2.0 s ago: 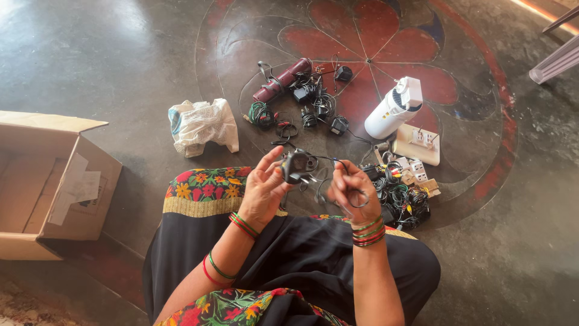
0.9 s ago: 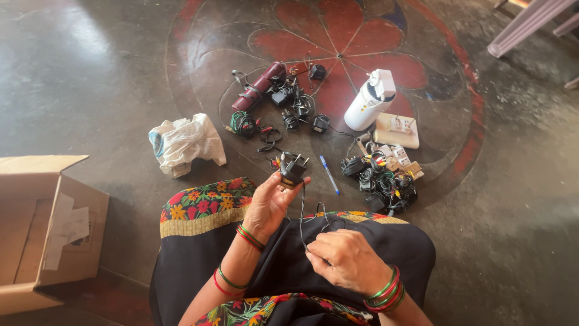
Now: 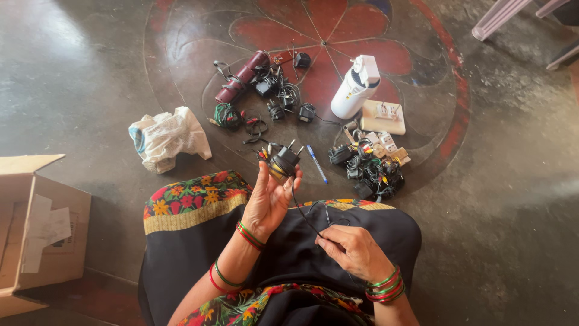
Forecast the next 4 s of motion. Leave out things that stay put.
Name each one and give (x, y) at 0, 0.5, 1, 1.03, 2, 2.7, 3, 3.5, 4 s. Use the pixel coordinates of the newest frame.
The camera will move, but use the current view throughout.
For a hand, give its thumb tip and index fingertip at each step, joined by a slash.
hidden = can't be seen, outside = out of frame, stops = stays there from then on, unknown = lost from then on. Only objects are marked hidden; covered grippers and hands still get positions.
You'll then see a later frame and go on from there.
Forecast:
black power adapter with cord: (284, 161) (281, 161) (310, 178) (311, 179) (321, 204) (298, 179) (276, 168) (277, 174) (317, 202)
left hand: (261, 162)/(288, 159) (256, 160)/(296, 157) (311, 184)/(304, 162) (312, 187)/(307, 164) (309, 212)/(323, 187) (299, 192)/(286, 156) (270, 174)/(256, 155) (283, 178)/(266, 161) (325, 225)/(318, 188)
right hand: (320, 242)/(321, 240) (333, 236)/(335, 240) (342, 241)/(346, 241) (347, 235)/(350, 235) (327, 176)/(328, 171) (314, 200)/(312, 199) (299, 232)/(291, 220) (289, 264)/(285, 241) (350, 202)/(352, 190)

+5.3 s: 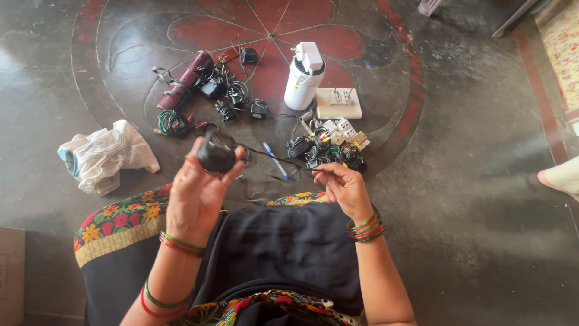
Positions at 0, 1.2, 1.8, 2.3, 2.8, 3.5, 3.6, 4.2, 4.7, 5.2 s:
black power adapter with cord: (217, 152) (326, 75) (317, 25) outside hidden hidden hidden hidden (23, 117) (16, 84)
left hand: (188, 157)/(210, 140) (300, 56)/(320, 62) (280, 6)/(303, 9) outside outside (3, 12)/(18, 18) outside outside outside outside
right hand: (322, 177)/(316, 173) (373, 167)/(381, 146) (379, 158)/(377, 139) (340, 194)/(340, 169) (292, 191)/(281, 179) (278, 100)/(250, 104) (290, 84)/(266, 86) (311, 85)/(306, 93) (255, 106)/(257, 101) (176, 244)/(160, 205)

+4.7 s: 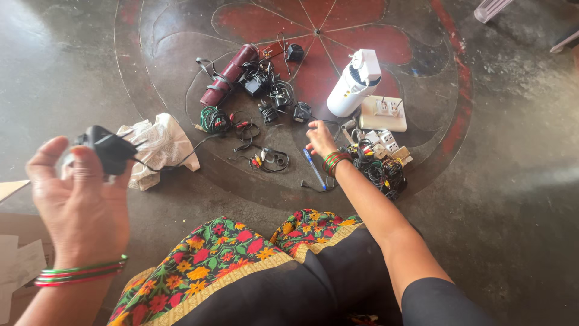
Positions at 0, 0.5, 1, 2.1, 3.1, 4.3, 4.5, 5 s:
black power adapter with cord: (109, 150) (136, 147) (129, 148) (157, 140) (208, 142) (279, 153) (288, 153) (300, 148)
left hand: (82, 149)/(61, 137) (117, 147)/(96, 134) (107, 149)/(86, 133) (141, 140)/(120, 123) (195, 142)/(175, 124) (283, 162)/(273, 134) (298, 172)/(286, 135) (292, 166)/(279, 134)
right hand: (309, 132)/(311, 126) (235, 278)/(218, 234) (214, 229)/(211, 220) (219, 242)/(191, 240) (251, 264)/(244, 264) (280, 173)/(276, 140) (292, 173)/(284, 139) (321, 157)/(285, 148)

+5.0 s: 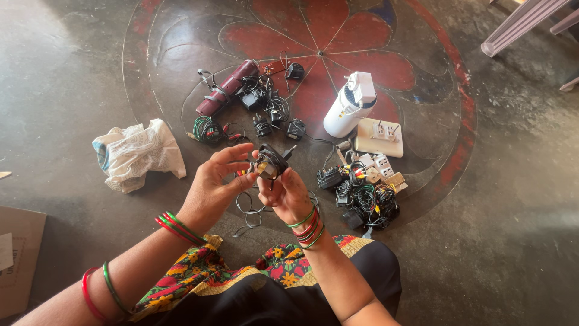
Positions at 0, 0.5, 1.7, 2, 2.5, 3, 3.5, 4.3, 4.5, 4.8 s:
black power adapter with cord: (271, 162) (256, 172) (247, 178) (233, 177) (244, 194) (251, 219) (250, 194) (248, 183) (254, 194) (256, 199)
left hand: (257, 178)/(250, 146) (260, 185)/(260, 161) (243, 170)/(250, 168) (226, 161)/(240, 168) (247, 185)/(249, 186) (252, 218)/(261, 215) (258, 197)/(239, 144) (262, 208)/(254, 165) (257, 218)/(264, 178) (257, 227)/(271, 187)
right hand: (291, 172)/(259, 161) (273, 180)/(256, 188) (254, 194)/(260, 204) (261, 198)/(261, 195) (271, 203)/(272, 196) (265, 216)/(266, 205) (271, 192)/(269, 192) (272, 190)/(270, 188) (269, 198)/(274, 190) (278, 187)/(280, 182)

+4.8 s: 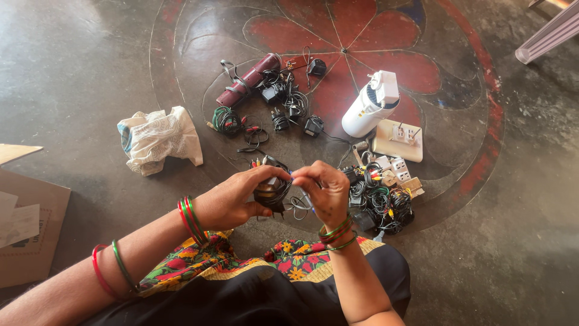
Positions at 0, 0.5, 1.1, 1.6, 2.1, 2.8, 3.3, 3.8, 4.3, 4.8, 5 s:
black power adapter with cord: (271, 189) (272, 171) (261, 156) (252, 156) (267, 175) (274, 178) (276, 176) (274, 170) (276, 179) (273, 172) (275, 186)
left hand: (270, 217)/(287, 179) (277, 188)/(283, 155) (259, 155)/(274, 149) (242, 150)/(259, 157) (272, 181)/(271, 160) (278, 187)/(277, 158) (280, 190)/(285, 149) (275, 178)/(277, 149) (274, 187)/(280, 165) (268, 178)/(276, 155) (269, 180)/(283, 171)
right hand: (294, 179)/(297, 174) (281, 176)/(285, 166) (250, 196)/(247, 185) (246, 213)/(242, 192) (274, 197)/(276, 190) (288, 176)/(288, 172) (295, 174)/(293, 174) (292, 174)/(291, 175) (297, 171)/(298, 168) (303, 177)/(297, 177) (290, 186)/(289, 188)

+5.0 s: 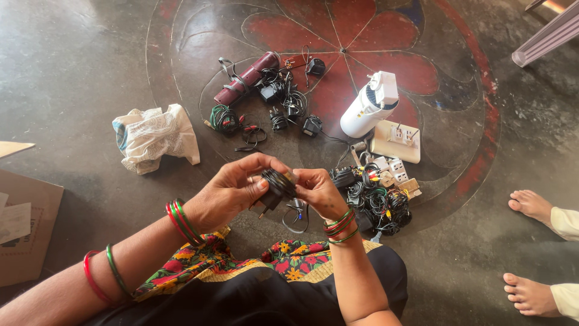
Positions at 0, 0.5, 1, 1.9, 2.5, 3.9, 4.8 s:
black power adapter with cord: (275, 187) (271, 205) (266, 210) (260, 201) (253, 192) (197, 138) (241, 171)
left hand: (269, 182)/(284, 173) (272, 183)/(290, 187) (277, 191)/(279, 157) (263, 167)/(261, 186) (272, 177)/(253, 183) (179, 112)/(181, 111) (239, 150)/(238, 148)
right hand: (290, 187)/(289, 190) (286, 188)/(289, 183) (280, 188)/(289, 184) (278, 204)/(270, 192) (270, 204)/(279, 176) (312, 172)/(299, 173) (285, 176)/(278, 168)

